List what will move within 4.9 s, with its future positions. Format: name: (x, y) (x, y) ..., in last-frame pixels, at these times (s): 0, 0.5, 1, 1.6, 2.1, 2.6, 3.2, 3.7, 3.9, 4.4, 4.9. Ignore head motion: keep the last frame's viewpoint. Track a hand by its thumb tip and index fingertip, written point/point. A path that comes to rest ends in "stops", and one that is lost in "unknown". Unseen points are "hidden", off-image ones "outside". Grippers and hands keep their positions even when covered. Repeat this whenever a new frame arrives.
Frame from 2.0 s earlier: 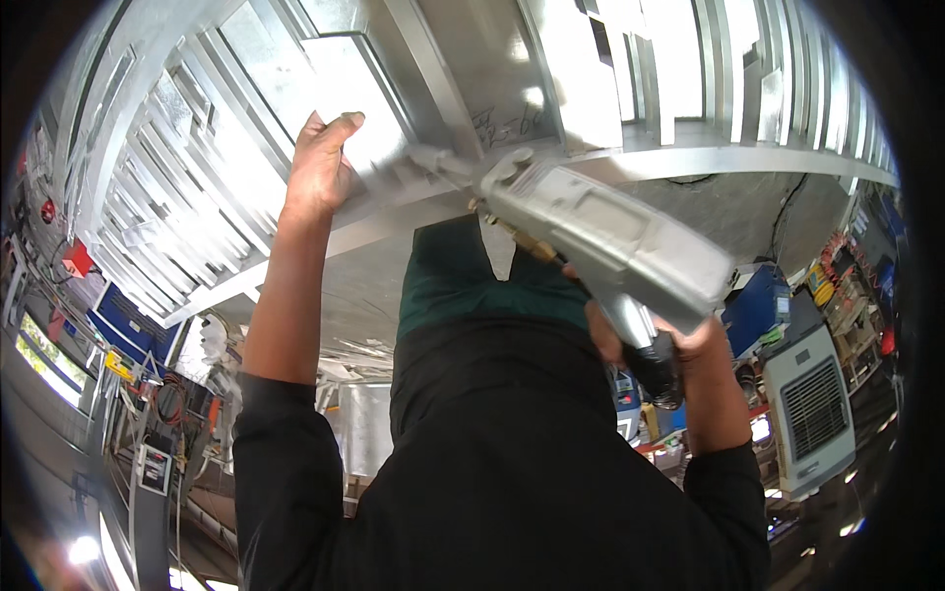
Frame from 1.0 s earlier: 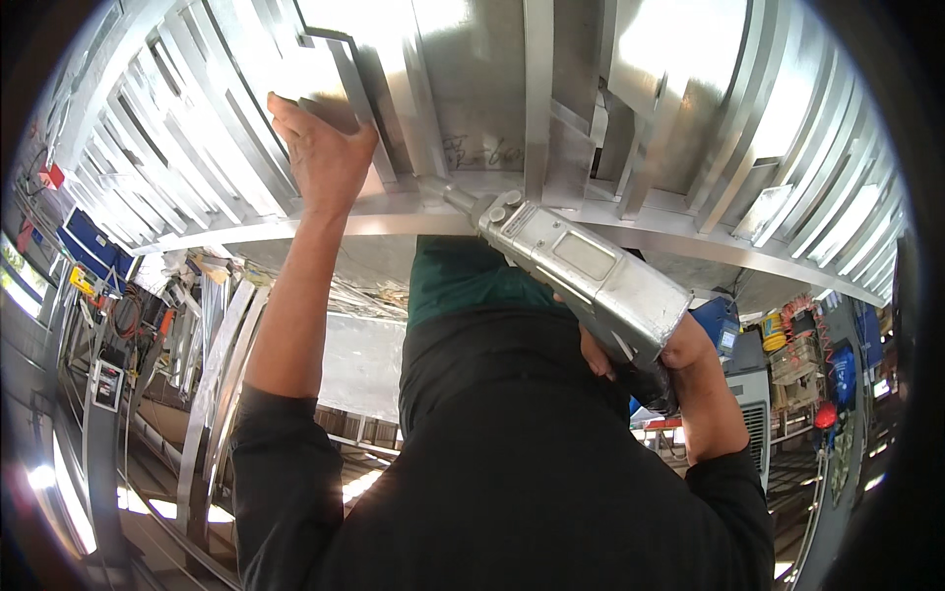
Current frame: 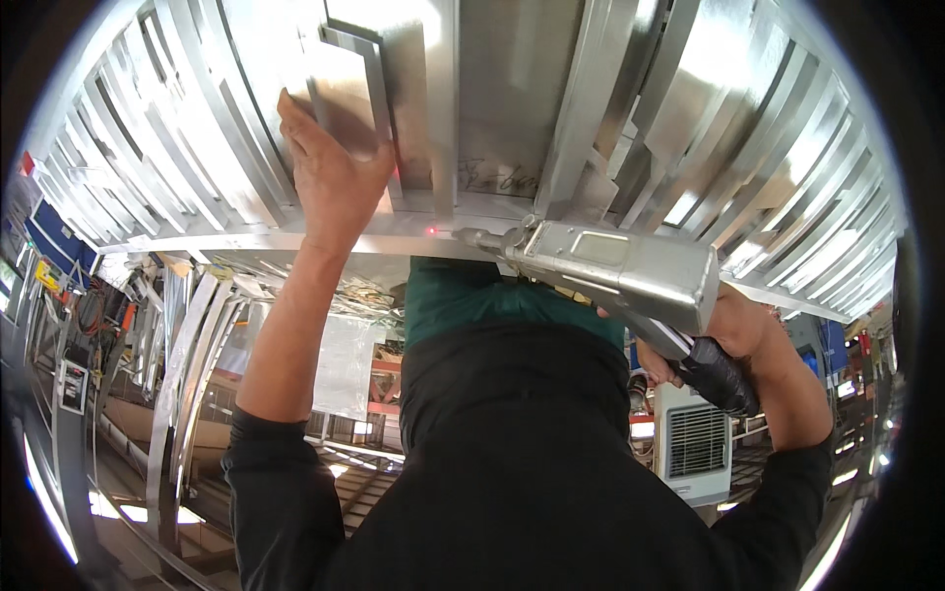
handheld laser welding gun: (620, 276) (286, 285) (249, 322) (253, 324) (248, 330) (328, 402) (370, 458) (382, 370) (334, 337) (231, 153) (231, 117)
left hand: (385, 136)/(283, 92) (205, 234)/(220, 209) (240, 238)/(249, 201) (240, 241)/(258, 214) (239, 237)/(264, 218) (245, 239)/(259, 207) (273, 172)/(302, 152) (302, 305)/(309, 295) (305, 311)/(311, 299) (287, 304)/(292, 294) (223, 275)/(224, 265)
right hand: (679, 312)/(632, 329) (555, 242)/(525, 295) (520, 239)/(500, 274) (518, 242)/(510, 276) (515, 252)/(514, 285) (626, 345)/(549, 300) (492, 385)/(489, 349) (439, 311)/(451, 283) (400, 281)/(406, 250) (301, 104)/(330, 98) (321, 104)/(356, 85)

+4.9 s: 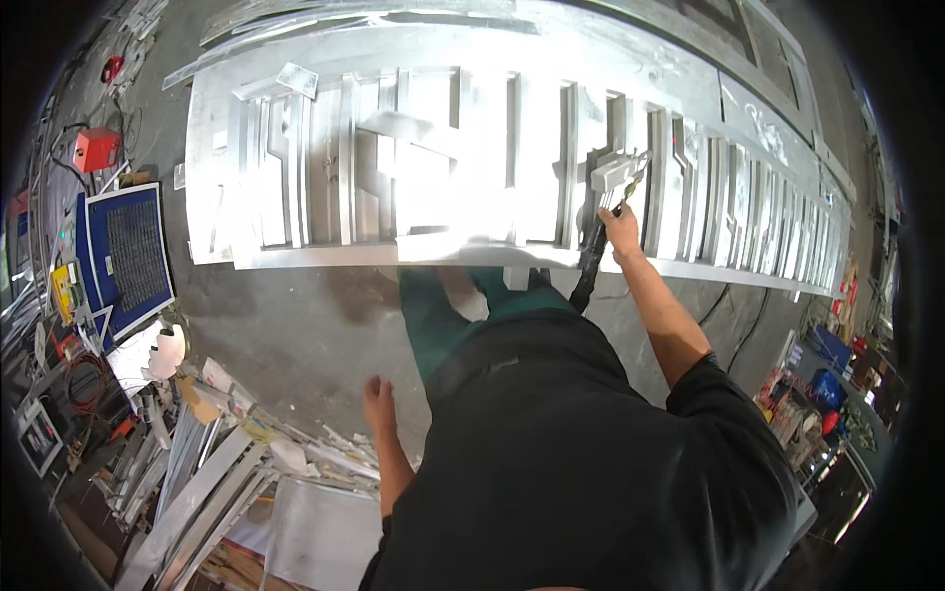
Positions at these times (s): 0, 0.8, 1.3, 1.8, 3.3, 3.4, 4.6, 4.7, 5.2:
flat metal plate with angled end: (416, 133) (422, 139) (369, 139) (436, 156) (449, 140) stops
left hand: (386, 380)/(376, 375) (425, 154)/(440, 131) (354, 166)/(357, 134) (430, 159)/(442, 160) (429, 119)/(423, 115) stops
right hand: (601, 207)/(612, 204) (577, 295)/(590, 293) (529, 290)/(540, 285) (467, 229)/(471, 214) (453, 171)/(457, 159) stops

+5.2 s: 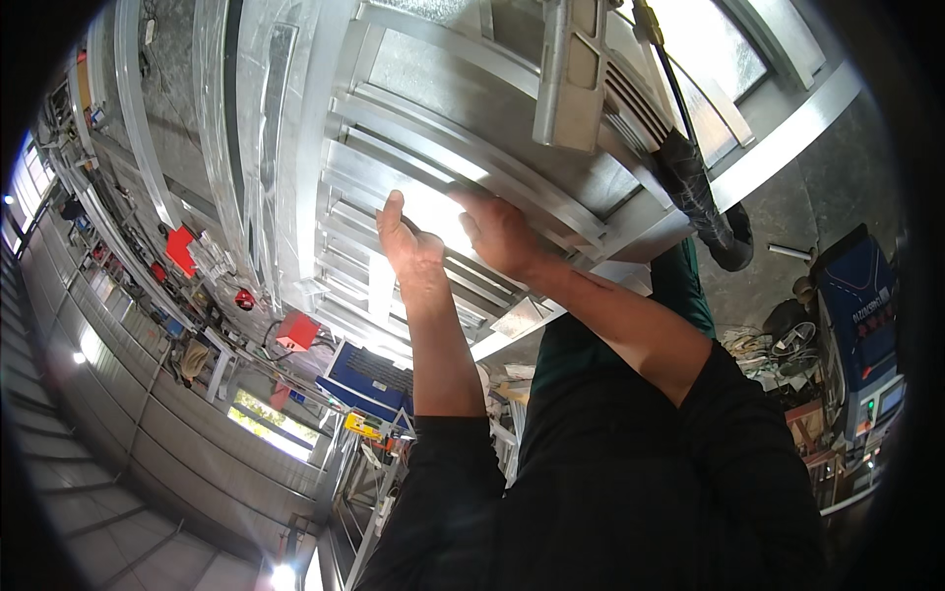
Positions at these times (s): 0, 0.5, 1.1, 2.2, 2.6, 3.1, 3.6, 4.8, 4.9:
handheld laser welding gun: (580, 77) (580, 77) (580, 77) (608, 46) (628, 15) hidden (420, 57) (423, 41) (420, 42)
flat metal plate with angled end: (422, 205) (422, 206) (422, 206) (428, 163) (453, 140) (439, 123) (398, 129) stops
left hand: (391, 192)/(392, 187) (392, 192)/(394, 186) (392, 193)/(394, 186) (421, 173)/(414, 166) (430, 151)/(421, 144) (421, 134)/(415, 122) (398, 145)/(395, 129) stops
right hand: (462, 217)/(450, 193) (463, 217)/(449, 192) (463, 217)/(450, 191) (692, 154)/(690, 82) (666, 97)/(677, 35) unknown

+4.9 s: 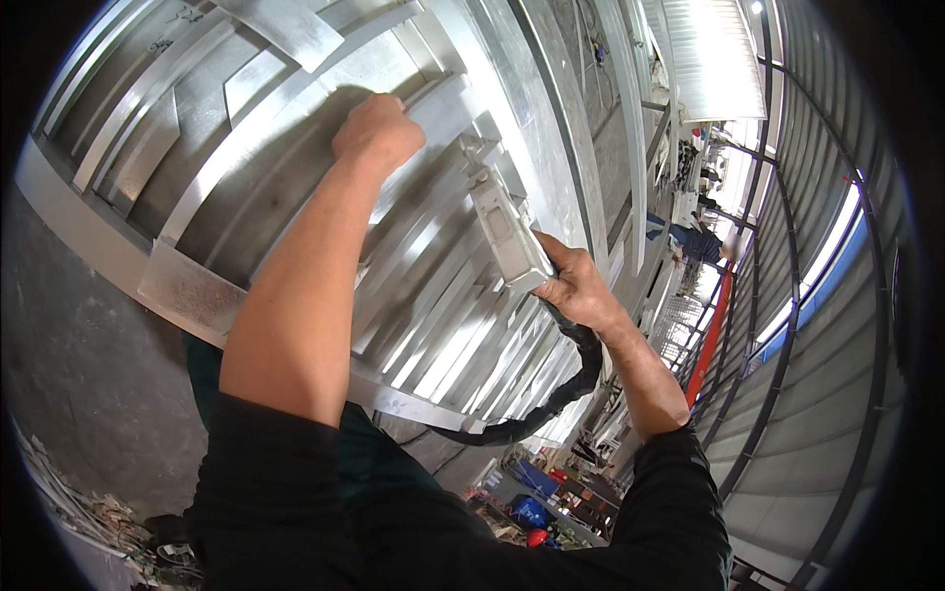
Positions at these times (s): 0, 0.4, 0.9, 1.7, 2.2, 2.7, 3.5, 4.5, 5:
handheld laser welding gun: (506, 233) (508, 238) (517, 236) (523, 215) (520, 216) (516, 218) (525, 337) (378, 169) (369, 165)
flat metal plate with angled end: (416, 136) (417, 137) (418, 136) (416, 136) (415, 135) (413, 137) (370, 158) (353, 120) (347, 120)
left hand: (400, 132)/(399, 118) (401, 133)/(399, 119) (402, 135)/(397, 116) (402, 136)/(396, 118) (401, 134)/(394, 120) (400, 133)/(395, 115) (389, 137)/(378, 124) (379, 134)/(364, 97) (370, 124)/(358, 101)
right hand: (525, 291)/(523, 232) (530, 296)/(527, 233) (536, 294)/(539, 231) (543, 275)/(534, 220) (535, 270)/(531, 221) (531, 272)/(533, 223) (571, 393)/(500, 357) (473, 263)/(437, 215) (468, 252)/(435, 213)

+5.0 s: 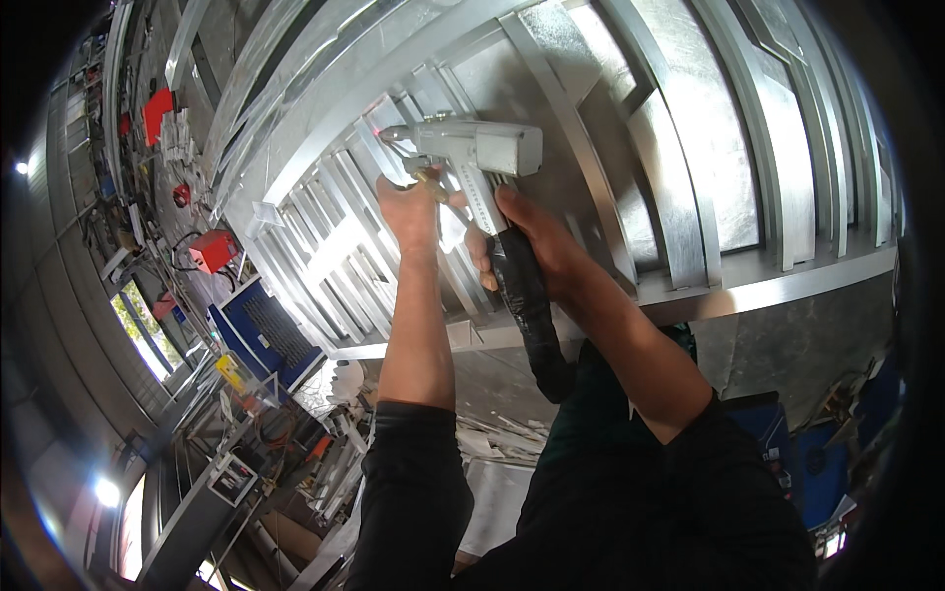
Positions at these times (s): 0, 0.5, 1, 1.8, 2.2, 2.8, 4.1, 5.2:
handheld laser welding gun: (475, 152) (467, 156) (466, 159) (605, 250) (569, 298) (541, 292) (531, 296) (745, 115)
flat metal plate with angled end: (421, 183) (418, 183) (419, 183) (425, 183) (427, 191) (428, 195) (431, 193) (449, 171)
left hand: (427, 164)/(410, 169) (431, 165)/(413, 170) (426, 168)/(413, 169) (430, 160)/(405, 165) (431, 159)/(405, 183) (432, 159)/(413, 184) (435, 158)/(416, 183) (462, 137)/(431, 147)
right hand: (504, 181)/(453, 204) (494, 182)/(450, 211) (492, 189)/(449, 216) (647, 294)/(571, 297) (597, 342)/(545, 340) (573, 333)/(524, 336) (556, 335)/(522, 341) (735, 175)/(754, 139)

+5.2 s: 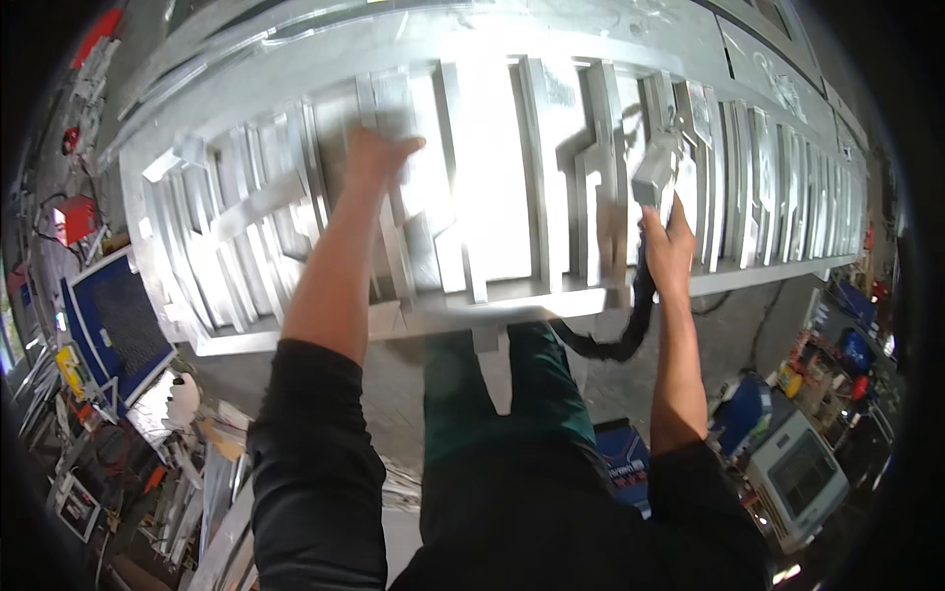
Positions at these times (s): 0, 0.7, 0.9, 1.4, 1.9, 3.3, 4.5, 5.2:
handheld laser welding gun: (660, 170) (625, 152) (623, 148) (624, 149) (628, 152) (664, 152) (676, 154) (673, 141)
flat metal plate with angled end: (258, 204) (258, 204) (258, 204) (277, 194) (299, 173) (349, 160) (355, 155) (344, 157)
left hand: (415, 136)/(376, 139) (318, 249)/(302, 228) (261, 265)/(244, 248) (255, 213)/(251, 195) (309, 201)/(308, 190) (341, 183)/(332, 171) (347, 182)/(337, 169) (336, 177)/(310, 158)
right hand: (646, 206)/(660, 187) (622, 230)/(643, 207) (615, 249)/(636, 221) (616, 249)/(636, 221) (618, 253)/(637, 225) (657, 251)/(680, 228) (670, 246)/(692, 224) (666, 180)/(685, 184)

